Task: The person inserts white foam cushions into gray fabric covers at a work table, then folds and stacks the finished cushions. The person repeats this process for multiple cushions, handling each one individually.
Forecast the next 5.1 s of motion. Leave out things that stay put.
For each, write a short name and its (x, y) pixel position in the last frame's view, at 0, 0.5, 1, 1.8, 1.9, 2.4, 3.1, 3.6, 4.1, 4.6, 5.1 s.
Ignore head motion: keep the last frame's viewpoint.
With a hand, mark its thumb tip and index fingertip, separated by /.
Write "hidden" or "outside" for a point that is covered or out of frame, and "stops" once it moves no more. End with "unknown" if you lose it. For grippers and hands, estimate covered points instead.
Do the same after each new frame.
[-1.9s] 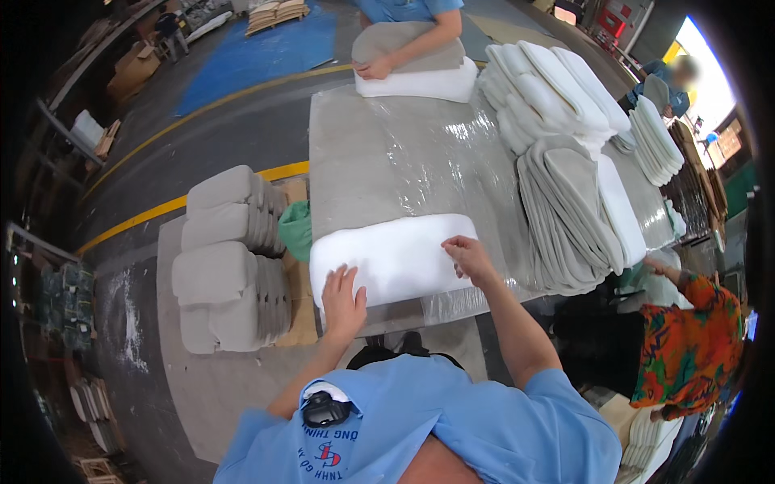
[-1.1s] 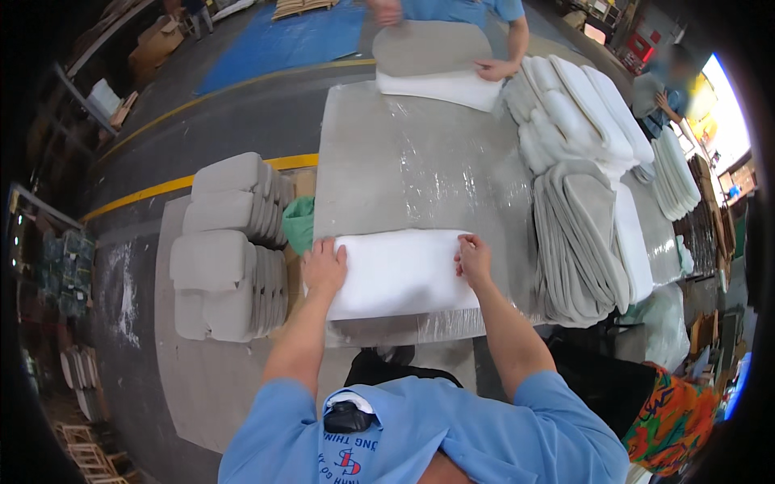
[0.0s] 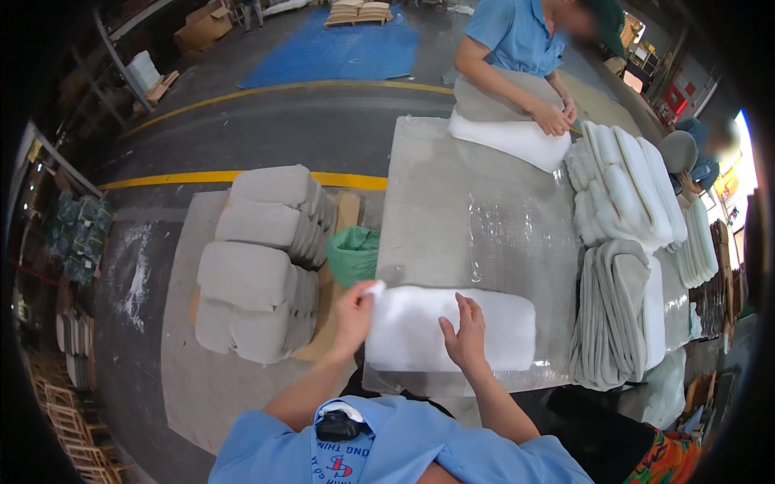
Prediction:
white foam cushion: (448, 329) (446, 329) (457, 330) (456, 332) (459, 332) (465, 325) (497, 347) (476, 355) (463, 358) (474, 365) (470, 365)
small white foam scrap: (375, 289) (364, 240) hidden hidden hidden hidden hidden hidden hidden hidden hidden
left hand: (372, 296)/(376, 283) (359, 237)/(360, 235) (389, 248)/(387, 251) (381, 272)/(382, 268) (382, 288)/(381, 285) (380, 268)/(384, 275) (460, 342)/(464, 319) (453, 366)/(455, 343) (445, 371)/(449, 350) (431, 373)/(449, 352) (432, 371)/(448, 351)
right hand: (441, 321)/(458, 295) (439, 324)/(454, 304) (431, 327)/(445, 308) (431, 319)/(445, 300) (467, 300)/(477, 289) (537, 300)/(525, 304) (545, 353)/(535, 351) (482, 382)/(488, 351) (476, 376)/(473, 349) (552, 349)/(536, 342) (536, 338)/(522, 338)

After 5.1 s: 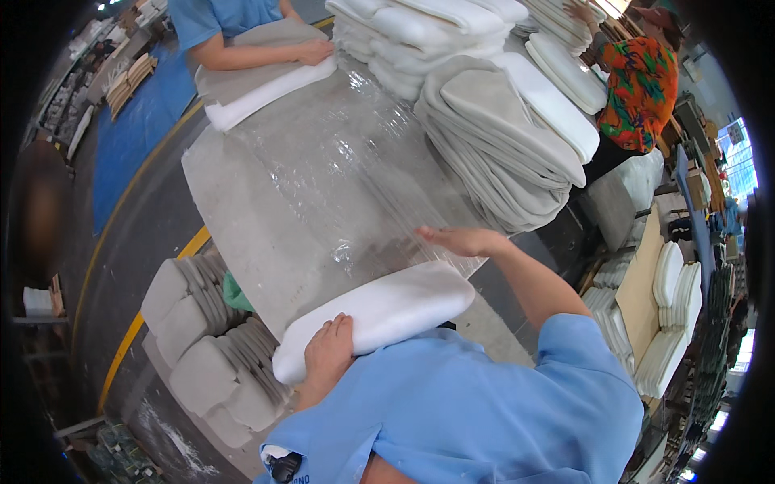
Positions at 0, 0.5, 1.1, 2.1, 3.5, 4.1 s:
white foam cushion: (378, 315) (373, 316) (360, 322) (365, 320) (344, 315) (356, 321)
left hand: (349, 346)/(347, 319) (353, 344)/(350, 319) (242, 336)/(249, 325) (339, 373)/(326, 320) (317, 344)/(305, 316) (327, 351)/(309, 328)
right hand: (421, 241)/(416, 243) (410, 308)/(400, 277) (412, 329)/(382, 309) (411, 328)/(378, 302) (358, 325)/(356, 302) (403, 322)/(389, 302)

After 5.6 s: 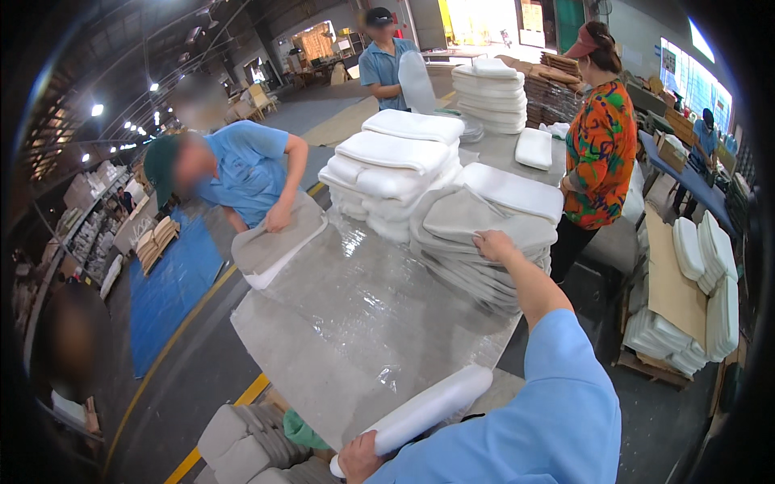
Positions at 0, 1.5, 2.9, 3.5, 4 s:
gray fabric cover: (484, 221) (380, 344) (401, 362) (377, 366) (349, 351)
left hand: (383, 447)/(371, 436) (359, 386)/(357, 379) (381, 397)/(389, 379) (379, 382)/(377, 359) (316, 362)/(330, 343)
right hand: (466, 240)/(469, 236) (399, 307)/(387, 293) (397, 326)/(392, 320) (382, 335)/(374, 325) (421, 310)/(412, 308)

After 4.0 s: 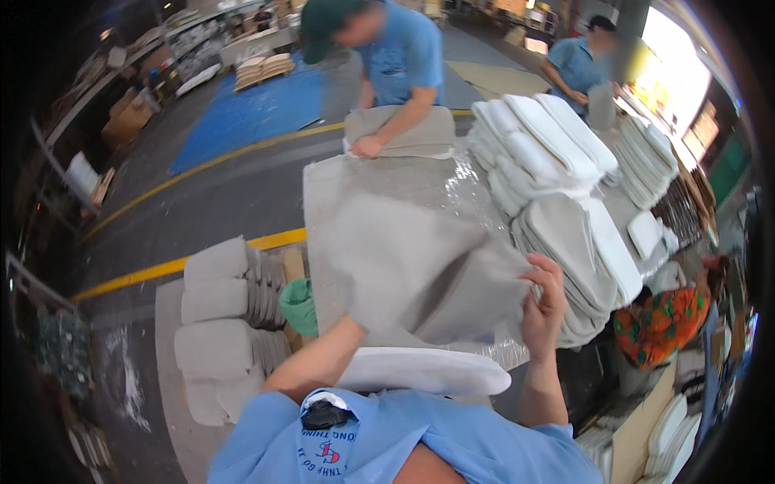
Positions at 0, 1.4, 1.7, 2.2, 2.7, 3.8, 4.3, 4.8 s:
gray fabric cover: (424, 272) (437, 321) (436, 324) (414, 297) (405, 269) (448, 290) (448, 348) (425, 361)
left hand: (396, 262)/(418, 253) (430, 299)/(435, 292) (409, 320)/(433, 301) (445, 319)/(455, 293) (354, 240)/(362, 234) (355, 302)/(391, 295) (371, 340)/(392, 340) (361, 352)/(377, 362)
right hand: (529, 289)/(526, 281) (450, 290)/(445, 301) (443, 299)/(450, 298) (455, 302)/(456, 277) (523, 319)/(522, 308) (530, 286)/(535, 275) (397, 303)/(393, 317) (369, 340)/(378, 359)

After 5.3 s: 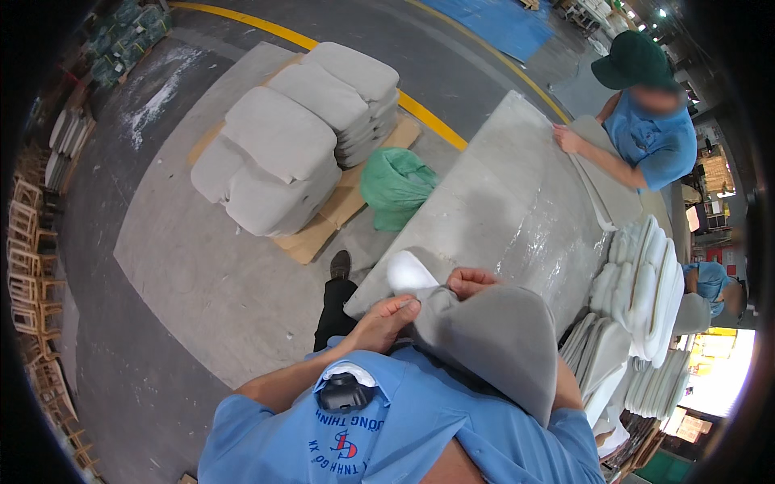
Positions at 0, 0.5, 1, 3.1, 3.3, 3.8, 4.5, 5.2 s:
gray fabric cover: (490, 339) (442, 299) (461, 308) (426, 291) (447, 330) (458, 334) (452, 333) (455, 339)
left hand: (415, 300)/(429, 311) (383, 261)/(391, 270) (380, 278)/(392, 254) (412, 213)/(418, 209) (477, 229)/(496, 227) (497, 347)/(501, 337) (501, 354)/(513, 352) (492, 355)/(510, 352)
right hand: (451, 279)/(448, 292) (406, 231)/(394, 232) (551, 372)/(531, 336) (475, 384)/(485, 378) (474, 384)/(486, 379) (440, 381)/(443, 379) (431, 377)/(445, 347) (438, 369)/(450, 343)

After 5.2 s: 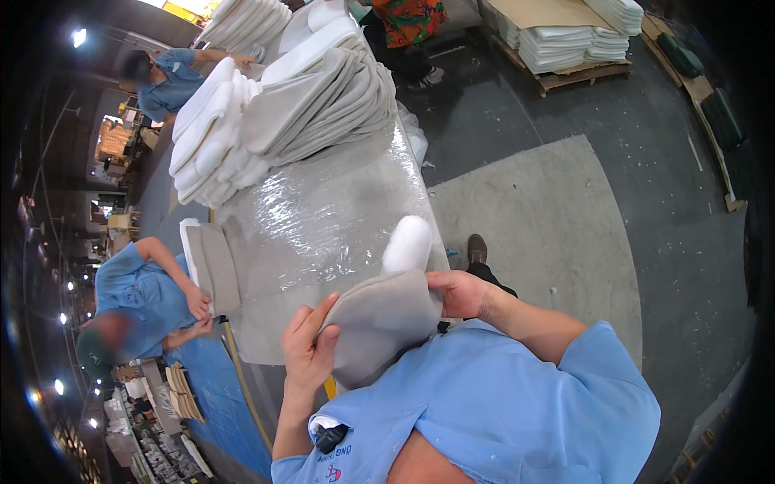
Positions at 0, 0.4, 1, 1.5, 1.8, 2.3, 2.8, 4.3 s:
gray fabric cover: (379, 324) (382, 330) (376, 337) (371, 320) (368, 321) (370, 326) (375, 321) (394, 276)
left hand: (345, 327)/(334, 297) (344, 299)/(363, 313) (413, 296)/(414, 242) (404, 267)/(404, 272) (397, 264)/(399, 266) (409, 276)/(401, 281) (403, 260)/(398, 265) (428, 226)/(431, 238)
right hand: (421, 275)/(398, 285) (417, 269)/(407, 272) (413, 264)/(409, 263) (413, 260)/(409, 258) (415, 284)/(407, 281) (418, 268)/(416, 280) (416, 272)/(414, 279) (431, 228)/(428, 237)

